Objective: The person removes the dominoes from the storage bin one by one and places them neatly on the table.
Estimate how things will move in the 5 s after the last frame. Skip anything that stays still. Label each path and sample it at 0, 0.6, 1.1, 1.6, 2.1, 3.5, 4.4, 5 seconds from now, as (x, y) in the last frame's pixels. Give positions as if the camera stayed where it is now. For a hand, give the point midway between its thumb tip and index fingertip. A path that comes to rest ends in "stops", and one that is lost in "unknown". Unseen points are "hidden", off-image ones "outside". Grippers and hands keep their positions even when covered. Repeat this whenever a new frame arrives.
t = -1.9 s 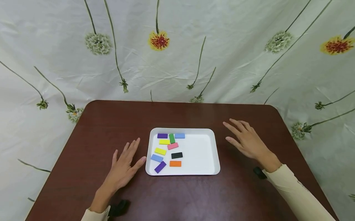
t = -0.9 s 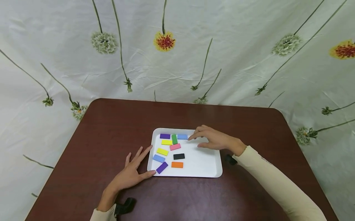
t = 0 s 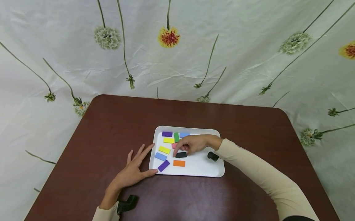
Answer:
black domino: (181, 155) (181, 154) (186, 149) (210, 138) (228, 137) stops
right hand: (174, 154) (174, 156) (177, 151) (201, 140) (219, 138) (222, 138) (211, 132) (189, 135)

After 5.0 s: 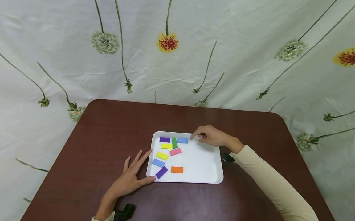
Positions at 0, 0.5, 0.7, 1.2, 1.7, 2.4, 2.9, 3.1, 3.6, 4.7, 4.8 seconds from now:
pink domino: (175, 152) (175, 152) (175, 152) (175, 150) (175, 153) (182, 147) (197, 138) (206, 137) (227, 137) (237, 143) (237, 143)
right hand: (187, 140) (172, 147) (169, 149) (167, 150) (167, 154) (175, 148) (189, 140) (198, 138) (220, 138) (229, 144) (229, 144)

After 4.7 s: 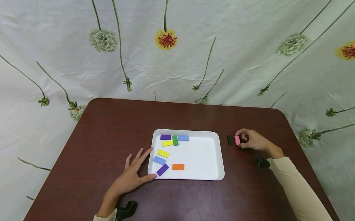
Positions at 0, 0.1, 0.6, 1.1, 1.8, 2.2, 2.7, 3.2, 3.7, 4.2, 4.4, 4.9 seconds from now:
light blue domino: (184, 138) (184, 138) (184, 138) (184, 138) (184, 138) (184, 138) (184, 138) (184, 138) (183, 138) (184, 141) (185, 142) (191, 136)
right hand: (230, 141) (230, 141) (230, 141) (230, 140) (220, 135) (205, 132) (184, 135) (176, 139) (175, 140) (175, 143) (176, 143) (183, 138)

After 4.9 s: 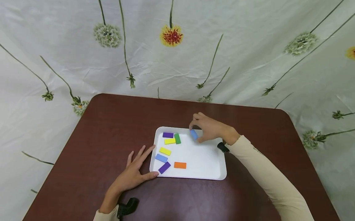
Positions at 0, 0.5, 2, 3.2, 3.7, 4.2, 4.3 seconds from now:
light blue domino: (194, 134) (213, 130) (247, 141) stops
right hand: (186, 136) (205, 131) (238, 141) (237, 139) (225, 133) (200, 133) (196, 134)

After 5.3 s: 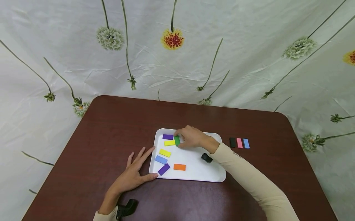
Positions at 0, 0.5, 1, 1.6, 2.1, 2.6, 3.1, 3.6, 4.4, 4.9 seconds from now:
green domino: (177, 141) (181, 141) (201, 128) (231, 129) (249, 137) (254, 142) stops
right hand: (169, 141) (173, 142) (193, 129) (223, 130) (240, 137) (245, 142) (245, 142) (241, 141) (209, 140) (187, 155)

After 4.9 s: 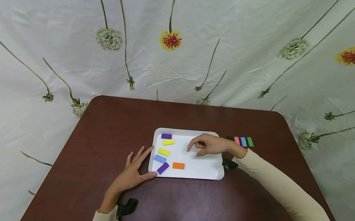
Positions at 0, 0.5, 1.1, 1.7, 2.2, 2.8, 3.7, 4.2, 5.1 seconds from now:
orange domino: (179, 166) (179, 166) (179, 166) (179, 165) (180, 165) (189, 154) (231, 141) (249, 140) (257, 141)
right hand: (185, 154) (175, 163) (173, 166) (173, 165) (174, 165) (182, 155) (223, 143) (240, 140) (249, 142)

